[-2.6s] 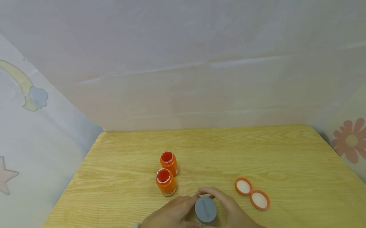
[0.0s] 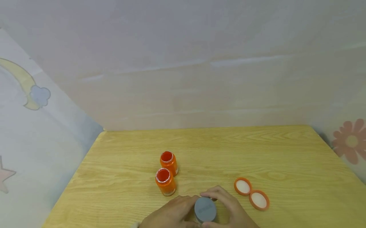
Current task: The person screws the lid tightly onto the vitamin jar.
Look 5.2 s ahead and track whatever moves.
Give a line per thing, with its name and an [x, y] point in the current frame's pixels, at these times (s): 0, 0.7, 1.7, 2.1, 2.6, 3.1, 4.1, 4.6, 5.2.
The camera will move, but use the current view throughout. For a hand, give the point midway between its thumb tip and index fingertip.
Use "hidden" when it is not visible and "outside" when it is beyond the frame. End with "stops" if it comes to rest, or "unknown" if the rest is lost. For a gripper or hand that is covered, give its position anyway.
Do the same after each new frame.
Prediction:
gray jar lid: [205, 208] [198, 210] [171, 207] [159, 206] [145, 199] [140, 189] [131, 180] stops
clear vitamin jar with white label: hidden [198, 225] [177, 219] [166, 217] [154, 208] [148, 198] [139, 189] stops
left hand: [209, 218] [206, 221] [181, 216] [168, 214] [156, 205] [150, 196] [141, 189] stops
right hand: [206, 210] [212, 206] [226, 199] [232, 198] [235, 197] [240, 197] [252, 196] [257, 197] [259, 200]

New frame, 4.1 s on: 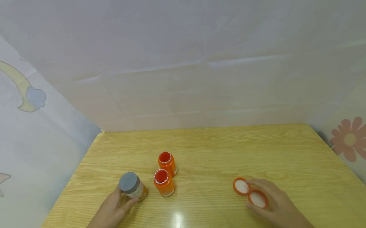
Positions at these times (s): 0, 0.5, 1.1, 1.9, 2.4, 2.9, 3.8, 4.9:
left hand: [139, 190] [137, 190] [137, 190] [130, 188] [133, 180] [140, 176] [156, 179] [170, 182]
right hand: [251, 196] [256, 197] [258, 200] [259, 202] [259, 201] [260, 201] [259, 197] [256, 196]

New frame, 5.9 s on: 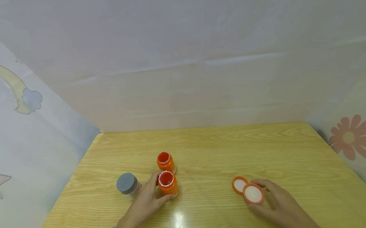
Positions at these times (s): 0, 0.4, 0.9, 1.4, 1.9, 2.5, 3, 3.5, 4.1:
orange vitamin jar: [168, 184] [176, 188] [184, 193] [190, 198] [194, 202] [196, 204] stops
orange lid with white liner: [253, 194] [251, 193] [249, 195] [247, 196] [246, 196] [242, 196] [238, 195] [235, 194] [229, 193]
left hand: [175, 186] [184, 190] [191, 195] [198, 201] [202, 205] [204, 208] stops
right hand: [254, 195] [251, 195] [249, 197] [248, 197] [248, 198] [243, 197] [240, 197] [236, 197] [231, 196]

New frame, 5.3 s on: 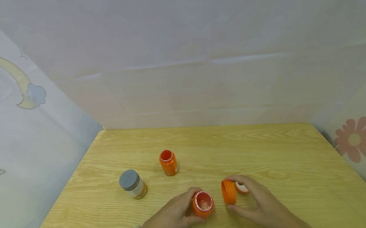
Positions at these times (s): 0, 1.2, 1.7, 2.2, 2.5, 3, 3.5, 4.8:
orange vitamin jar: [202, 205] [205, 206] [203, 209] [203, 212] stops
orange lid with white liner: [229, 192] [218, 195] [213, 196] [208, 199] [207, 199] stops
right hand: [230, 194] [222, 197] [216, 198] [210, 202] [208, 203] [206, 205] [206, 206] [207, 203]

